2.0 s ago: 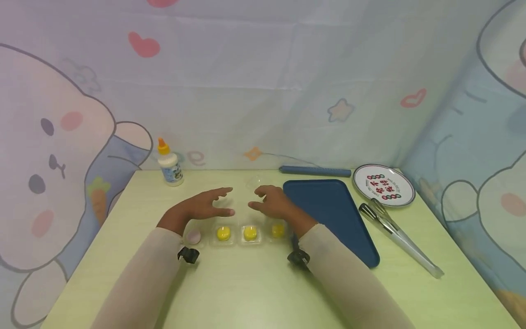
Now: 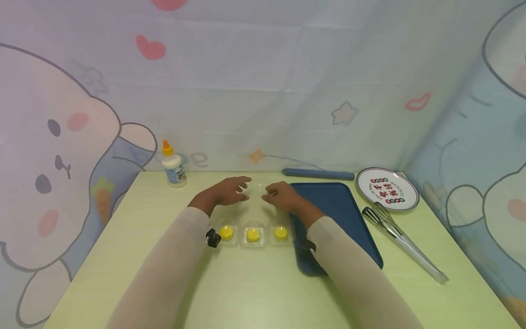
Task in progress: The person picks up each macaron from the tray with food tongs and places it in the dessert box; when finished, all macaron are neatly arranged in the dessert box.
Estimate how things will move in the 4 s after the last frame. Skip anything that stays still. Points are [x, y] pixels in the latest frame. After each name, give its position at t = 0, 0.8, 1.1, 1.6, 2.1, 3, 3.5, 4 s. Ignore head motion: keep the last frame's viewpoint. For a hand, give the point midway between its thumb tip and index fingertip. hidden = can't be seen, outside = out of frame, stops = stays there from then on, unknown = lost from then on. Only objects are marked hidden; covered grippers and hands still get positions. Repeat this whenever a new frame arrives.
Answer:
clear plastic dessert box lid: [256, 191] [251, 194] [245, 199] [243, 196] [236, 197] [217, 209] [200, 221] [197, 231]
left hand: [249, 187] [241, 188] [237, 188] [235, 189] [230, 194] [213, 206] [199, 219] [195, 229]
right hand: [262, 191] [259, 190] [254, 194] [248, 186] [242, 188] [225, 208] [210, 220] [206, 228]

